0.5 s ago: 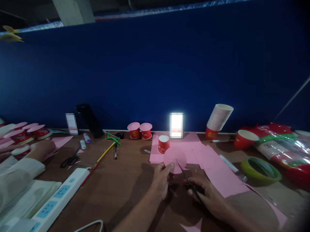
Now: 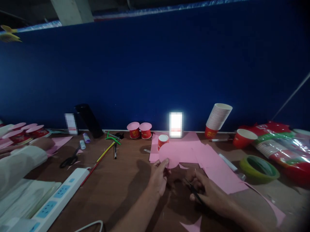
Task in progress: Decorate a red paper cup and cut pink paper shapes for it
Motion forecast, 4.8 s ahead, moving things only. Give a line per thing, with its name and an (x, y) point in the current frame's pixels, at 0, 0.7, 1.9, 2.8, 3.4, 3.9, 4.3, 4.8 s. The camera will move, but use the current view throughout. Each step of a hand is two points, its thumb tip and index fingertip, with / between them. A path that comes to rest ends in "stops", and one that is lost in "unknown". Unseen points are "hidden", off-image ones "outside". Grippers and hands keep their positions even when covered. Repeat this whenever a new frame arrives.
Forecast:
pink paper circle: (170, 155) (172, 157) (185, 168) (185, 169) (185, 170) (185, 169) (178, 164) (173, 163)
black-handled scissors: (189, 185) (194, 171) hidden hidden hidden hidden (198, 173) (195, 172)
left hand: (169, 159)/(168, 161) (173, 162)/(171, 161) (189, 177)/(189, 174) (189, 177)/(177, 158) (189, 177)/(177, 158) (185, 172)/(177, 158) (178, 165)/(176, 162) (176, 165)/(173, 157)
right hand: (192, 194)/(190, 186) (203, 178)/(196, 171) (191, 177)/(188, 171) (190, 177)/(190, 172) (191, 173)/(189, 169) (193, 170)/(193, 168) (201, 173)/(202, 173) (204, 177)/(202, 179)

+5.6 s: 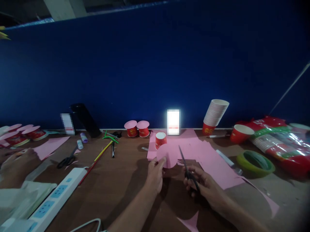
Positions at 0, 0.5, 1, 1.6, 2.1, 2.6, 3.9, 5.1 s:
black-handled scissors: (187, 170) (184, 178) stops
right hand: (187, 179)/(183, 169) (184, 184)/(183, 183) (184, 185)/(184, 185) (183, 185)/(182, 181) stops

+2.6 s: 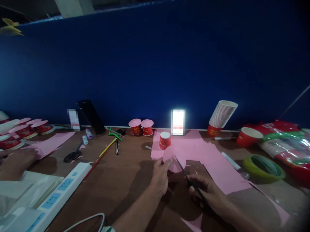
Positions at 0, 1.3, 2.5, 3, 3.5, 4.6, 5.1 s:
pink paper circle: (174, 159) (175, 159) (175, 159) (175, 159) (175, 159) (173, 156) (187, 170)
black-handled scissors: (187, 177) (187, 176) (188, 177) (188, 177) (189, 178) (209, 171) (210, 168)
left hand: (174, 158)/(174, 156) (174, 158)/(174, 156) (174, 158)/(173, 156) (174, 158)/(173, 156) (175, 159)/(173, 156) (174, 159)/(171, 155) (189, 173)/(186, 164)
right hand: (188, 186)/(185, 180) (188, 186)/(185, 181) (188, 185)/(185, 180) (188, 185)/(185, 180) (188, 185)/(185, 181) (220, 182)/(209, 167) (197, 172)/(192, 161)

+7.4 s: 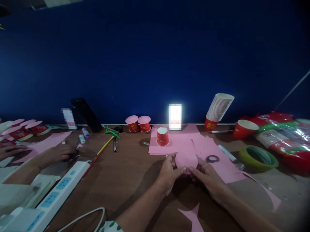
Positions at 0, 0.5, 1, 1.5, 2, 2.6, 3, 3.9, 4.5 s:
pink paper circle: (186, 162) (190, 156) (182, 168) (176, 179) (181, 174) stops
white glue stick: (227, 153) (227, 153) (227, 153) (227, 153) (227, 153) (227, 153) (215, 156) (191, 161) (191, 169)
left hand: (188, 168)/(180, 154) (178, 157)/(175, 152) (161, 149)/(171, 150) (174, 164)/(171, 167) (176, 168)/(175, 170) (174, 167)/(176, 168) (175, 167)/(177, 168) (170, 172)/(177, 170) (171, 174)/(178, 169)
right hand: (187, 168)/(184, 159) (197, 163)/(195, 161) (191, 168)/(192, 170) (193, 177)/(184, 171) (192, 179)/(187, 179) (224, 165)/(216, 158) unknown

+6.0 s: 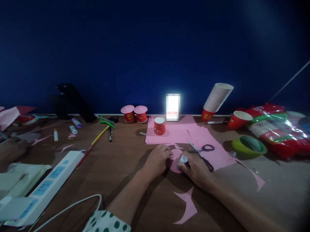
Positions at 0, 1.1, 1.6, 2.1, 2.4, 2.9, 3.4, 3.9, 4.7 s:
white glue stick: (183, 160) (180, 163) (187, 161) (189, 155) (193, 149) (182, 156) stops
left hand: (166, 160)/(174, 157) (176, 161)/(177, 157) (174, 162)/(176, 159) (170, 153)/(176, 150) (183, 156)/(181, 148) (184, 159)/(179, 155) (183, 158)/(178, 156) stops
right hand: (179, 162)/(181, 164) (177, 165)/(178, 165) (188, 159)/(186, 158) (195, 152)/(196, 152) (197, 151)/(200, 145) (185, 161)/(187, 156) (184, 163)/(186, 159) (185, 163)/(185, 159) (183, 165)/(183, 163)

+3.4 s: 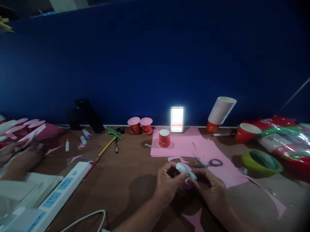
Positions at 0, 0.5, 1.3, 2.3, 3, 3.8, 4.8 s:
white glue stick: (186, 171) (186, 171) (186, 172) (184, 170) (184, 171) (184, 171) (198, 169)
left hand: (189, 174)/(184, 171) (188, 172)/(184, 171) (188, 172)/(185, 172) (184, 168)/(181, 168) (186, 168)/(182, 169) (186, 168)/(183, 169) (178, 176)/(183, 173)
right hand: (191, 179)/(192, 174) (191, 179)/(191, 175) (189, 181)/(190, 179) (191, 179)/(190, 173) (191, 178)/(190, 174) (189, 178)/(190, 175) (199, 164)/(197, 165)

